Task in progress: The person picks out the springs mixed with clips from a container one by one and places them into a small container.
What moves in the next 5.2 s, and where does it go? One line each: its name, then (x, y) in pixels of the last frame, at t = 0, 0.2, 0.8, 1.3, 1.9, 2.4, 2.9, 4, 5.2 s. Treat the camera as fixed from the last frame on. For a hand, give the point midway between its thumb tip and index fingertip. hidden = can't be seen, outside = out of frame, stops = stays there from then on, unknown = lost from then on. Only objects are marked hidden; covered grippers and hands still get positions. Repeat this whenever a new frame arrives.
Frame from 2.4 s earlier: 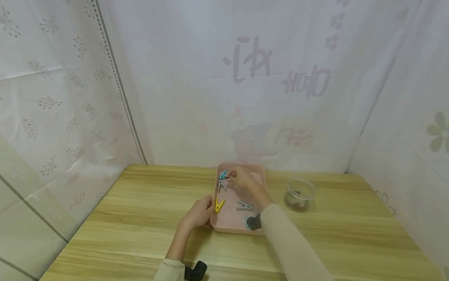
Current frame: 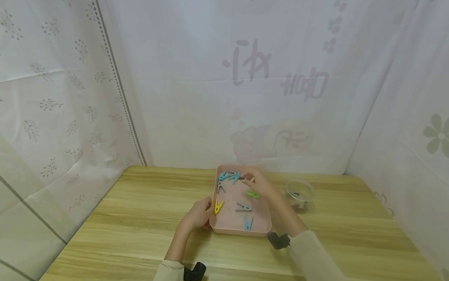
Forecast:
small dark metal spring: (242, 178) (244, 179) (247, 180) (251, 182) (258, 187) (263, 186) (266, 185) (278, 183) (292, 183)
right hand: (249, 180) (251, 180) (255, 183) (260, 185) (267, 189) (272, 189) (275, 188) (286, 185) (300, 184)

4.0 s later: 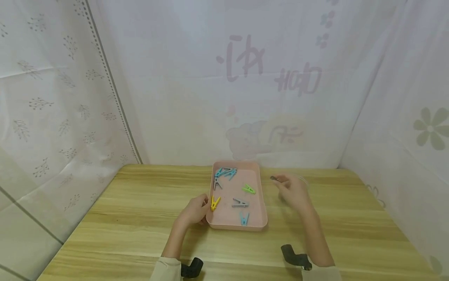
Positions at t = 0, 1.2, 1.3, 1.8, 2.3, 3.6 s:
small dark metal spring: (274, 178) (287, 178) (289, 178) (293, 179) (294, 182) hidden
left hand: (219, 207) (219, 207) (219, 207) (218, 207) (219, 207) (215, 195)
right hand: (282, 180) (295, 179) (297, 179) (302, 181) (304, 185) (306, 183)

